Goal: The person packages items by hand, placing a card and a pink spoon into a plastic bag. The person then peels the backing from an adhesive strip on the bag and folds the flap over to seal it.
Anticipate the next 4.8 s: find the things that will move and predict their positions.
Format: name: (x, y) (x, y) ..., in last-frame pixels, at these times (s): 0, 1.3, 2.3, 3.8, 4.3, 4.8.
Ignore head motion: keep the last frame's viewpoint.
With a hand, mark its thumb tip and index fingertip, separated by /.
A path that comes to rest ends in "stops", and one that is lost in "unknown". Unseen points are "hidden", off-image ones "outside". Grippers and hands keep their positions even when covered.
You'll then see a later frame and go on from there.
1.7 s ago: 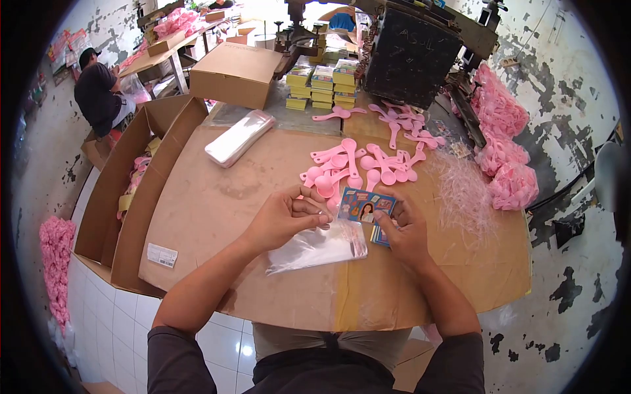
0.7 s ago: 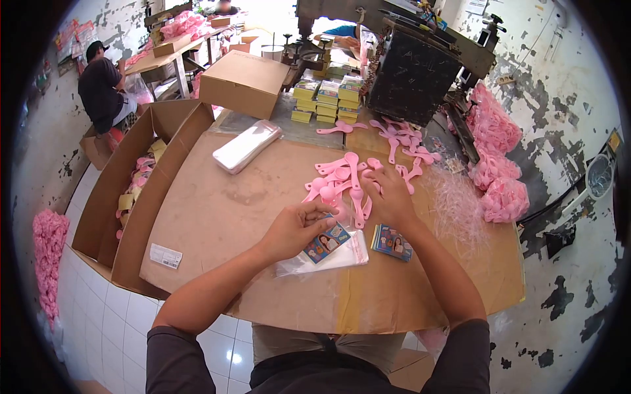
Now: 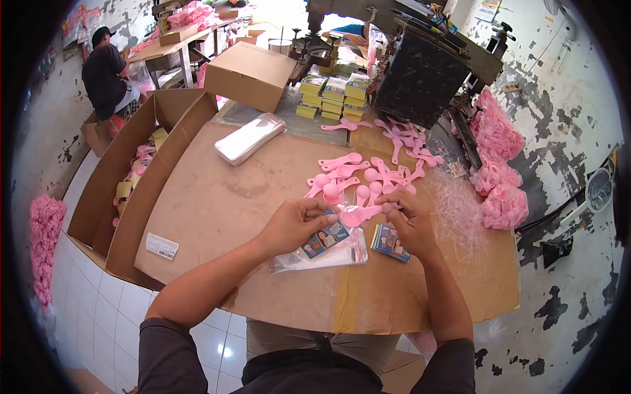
blue picture card with yellow back: (324, 236) (340, 241) (334, 251) (324, 261) (326, 251) (335, 245)
clear plastic bag: (311, 246) (338, 235) (334, 243) (327, 254) (328, 245) (337, 239)
pink plastic spoon: (361, 214) (339, 224) (339, 211) hidden hidden hidden
left hand: (334, 219)/(337, 212) (342, 230)/(353, 210) (337, 226)/(345, 201) (336, 242)/(343, 210) (335, 231)/(344, 201) (338, 220)/(343, 213)
right hand: (385, 208)/(380, 202) (357, 215)/(360, 208) (354, 214)/(354, 207) (347, 222)/(349, 207) (443, 197)/(444, 201) (451, 205)/(454, 185)

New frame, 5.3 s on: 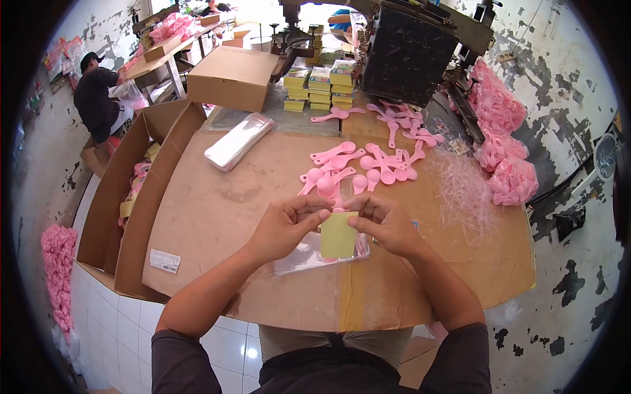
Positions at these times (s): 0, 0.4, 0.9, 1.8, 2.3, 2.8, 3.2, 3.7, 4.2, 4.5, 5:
blue picture card with yellow back: (338, 234) (339, 234) (344, 238) (340, 222) (154, 118) hidden hidden hidden hidden hidden hidden
blue picture card with yellow back: (397, 235) (397, 235) (397, 235) (397, 235) (397, 235) (399, 231) (377, 225) (366, 224) (368, 211) (365, 215) (343, 231)
clear plastic bag: (338, 230) (339, 231) (344, 237) (340, 222) (157, 114) hidden hidden hidden hidden hidden hidden
clear plastic bag: hidden hidden hidden hidden (319, 245) (319, 245) (315, 244) (307, 240) (312, 242) (313, 244) (324, 247)
pink plastic spoon: hidden hidden hidden (342, 248) (174, 96) hidden hidden hidden hidden hidden hidden
left hand: (326, 214)/(332, 205) (323, 215)/(329, 207) (320, 221)/(330, 212) (326, 214)/(326, 197) (157, 139)/(171, 125) (326, 230)/(325, 210) (326, 228)/(325, 210) (324, 218)/(321, 212) (330, 222)/(328, 205) (333, 229)/(331, 207) (336, 238)/(334, 214)
right hand: (350, 220)/(343, 206) (358, 217)/(351, 209) (362, 217)/(355, 211) (355, 227)/(349, 212) (403, 205)/(399, 188) (405, 228)/(406, 217) (382, 221)/(378, 215) (378, 229)/(371, 209) (379, 219)/(376, 197) (377, 223)/(375, 200) (366, 226)/(365, 205)

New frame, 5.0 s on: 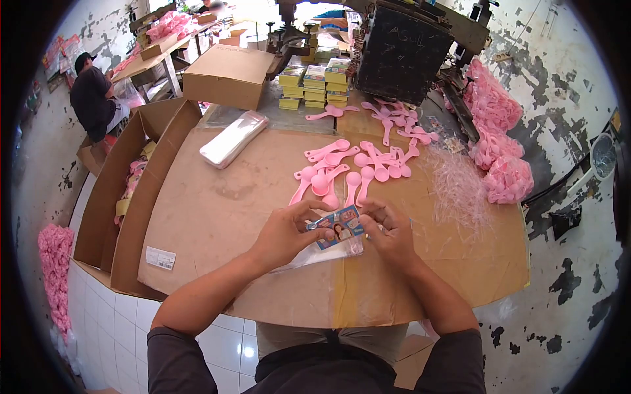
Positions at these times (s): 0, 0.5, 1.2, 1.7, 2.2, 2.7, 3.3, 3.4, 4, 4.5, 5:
blue picture card with yellow back: (336, 228) (320, 243) (313, 236) (317, 243) (318, 249) (318, 253) (318, 257) (320, 258) (327, 250) (328, 244) (335, 237)
clear plastic bag: (317, 243) (319, 245) (307, 242) (313, 247) (316, 244) (320, 225) (324, 246) (324, 249) (329, 240) (327, 235) (334, 233)
pink plastic spoon: hidden hidden (375, 152) (346, 192) (316, 243) (331, 216) hidden hidden hidden hidden hidden
left hand: (330, 234)/(327, 210) (329, 236)/(333, 215) (324, 217)/(329, 206) (331, 225)/(336, 210) (326, 220)/(335, 212) (316, 231)/(330, 200) (323, 225)/(329, 200) (323, 227)/(328, 201) (322, 217)/(326, 195) (320, 212)/(321, 191) (322, 214)/(329, 206)
right hand: (359, 222)/(359, 201) (348, 237)/(343, 225) (373, 162)/(373, 146) (351, 187)/(356, 152) (364, 185)/(349, 186) (346, 207)/(346, 197) (336, 210)/(332, 197) (335, 213)/(332, 200) (470, 180)/(469, 171) (344, 235)/(337, 212) (353, 217)/(347, 210)

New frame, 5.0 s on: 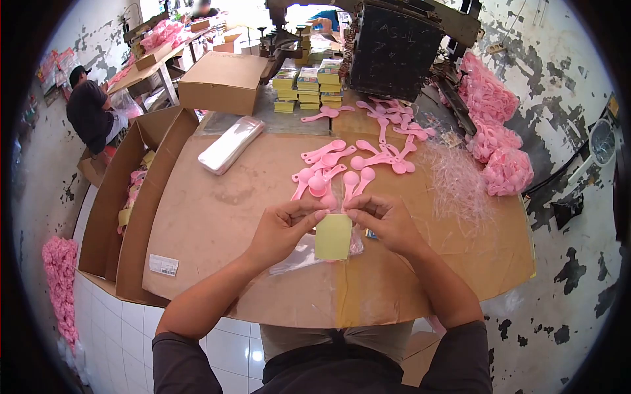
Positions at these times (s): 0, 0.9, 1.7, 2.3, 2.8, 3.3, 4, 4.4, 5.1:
blue picture card with yellow back: (333, 237) (338, 238) (274, 151) hidden hidden hidden hidden hidden hidden
blue picture card with yellow back: (386, 231) (386, 231) (386, 231) (392, 225) (370, 222) (363, 215) (336, 234) (319, 240) (324, 244)
clear plastic bag: (333, 233) (338, 238) (274, 151) hidden hidden hidden hidden hidden hidden
pink plastic spoon: hidden (337, 263) (298, 175) hidden hidden hidden hidden hidden hidden
pink plastic spoon: (363, 181) (363, 181) (363, 181) (363, 181) (363, 181) (363, 181) (363, 181) (357, 197) (332, 218)
left hand: (319, 215)/(326, 206) (322, 220)/(328, 209) (255, 165)/(263, 158) (317, 230)/(307, 209) (315, 227)/(312, 218) (320, 220)/(319, 205) (331, 234)/(334, 209) (326, 223)/(331, 208) (325, 222)/(334, 212)
right hand: (351, 216)/(345, 209) (356, 218)/(349, 210) (375, 204)/(369, 184) (392, 221)/(397, 208) (376, 225)/(373, 213) (373, 224)/(367, 197) (353, 232)/(351, 219) (367, 204)/(353, 190) (348, 206)/(346, 184)

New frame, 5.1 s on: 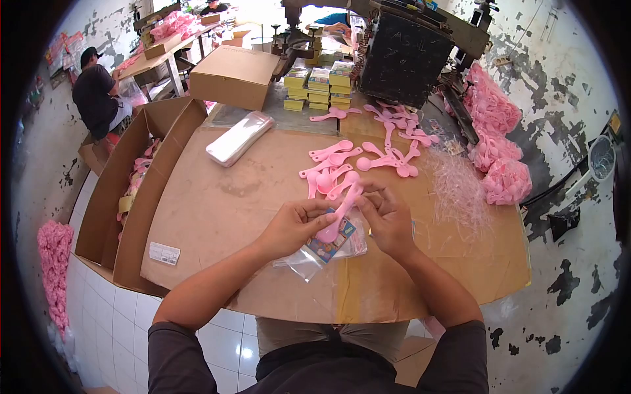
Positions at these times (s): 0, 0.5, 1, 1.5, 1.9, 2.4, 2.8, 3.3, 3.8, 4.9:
blue picture card with yellow back: (331, 238) (337, 239) (344, 240) (345, 244) (332, 249) (332, 250) (335, 238) (338, 230) (343, 231) (345, 233)
clear plastic bag: (321, 246) (332, 228) (344, 238) (345, 235) (333, 242) (335, 240) (337, 229) (339, 226) (345, 227) (347, 231)
pink plastic spoon: (339, 214) (352, 219) (344, 260) hidden hidden hidden hidden hidden hidden (350, 258)
left hand: (333, 217)/(341, 209) (330, 213)/(336, 188) (334, 227)/(341, 207) (334, 228)/(342, 203) (333, 226)/(336, 195) (334, 226)/(335, 193) (329, 213)/(331, 193) (329, 209)/(333, 193) (331, 211)/(338, 201) (330, 217)/(340, 206)
right hand: (356, 203)/(355, 182) (370, 205)/(363, 198) (350, 217)/(350, 207) (352, 198)/(351, 184) (348, 209)/(347, 197) (380, 178)/(385, 175) (486, 182)/(489, 170) (350, 220)/(342, 203) (360, 213)/(354, 207) (364, 217)/(358, 212)

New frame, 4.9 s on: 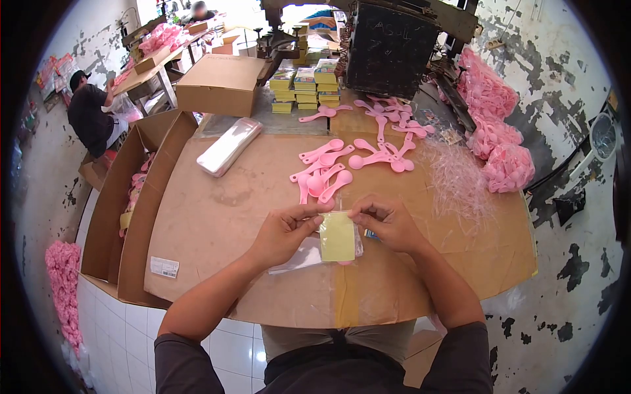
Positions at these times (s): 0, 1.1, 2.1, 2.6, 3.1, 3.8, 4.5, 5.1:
blue picture card with yellow back: (337, 236) (310, 190) hidden hidden hidden hidden hidden hidden
blue picture card with yellow back: (384, 229) (384, 229) (394, 219) (354, 226) (358, 219) (346, 220) (336, 237) (313, 250)
clear plastic bag: (337, 235) (310, 191) hidden hidden hidden hidden hidden hidden
clear plastic bag: hidden (311, 247) (313, 246) (305, 249) (302, 251) (301, 253) (311, 261) (304, 256)
pink plastic spoon: (343, 262) (330, 217) hidden hidden hidden hidden hidden hidden
left hand: (320, 221)/(330, 209) (294, 198)/(298, 183) (315, 229)/(313, 220) (311, 223)/(308, 218) (318, 222)/(321, 213) (322, 226)/(325, 224) (328, 238)/(331, 236) (323, 227)/(326, 221)
right hand: (356, 219)/(350, 214) (371, 206)/(367, 186) (387, 217)/(389, 202) (365, 230)/(359, 218) (367, 227)/(359, 205) (359, 221)/(354, 198) (349, 227)/(343, 216) (379, 165)/(375, 153)

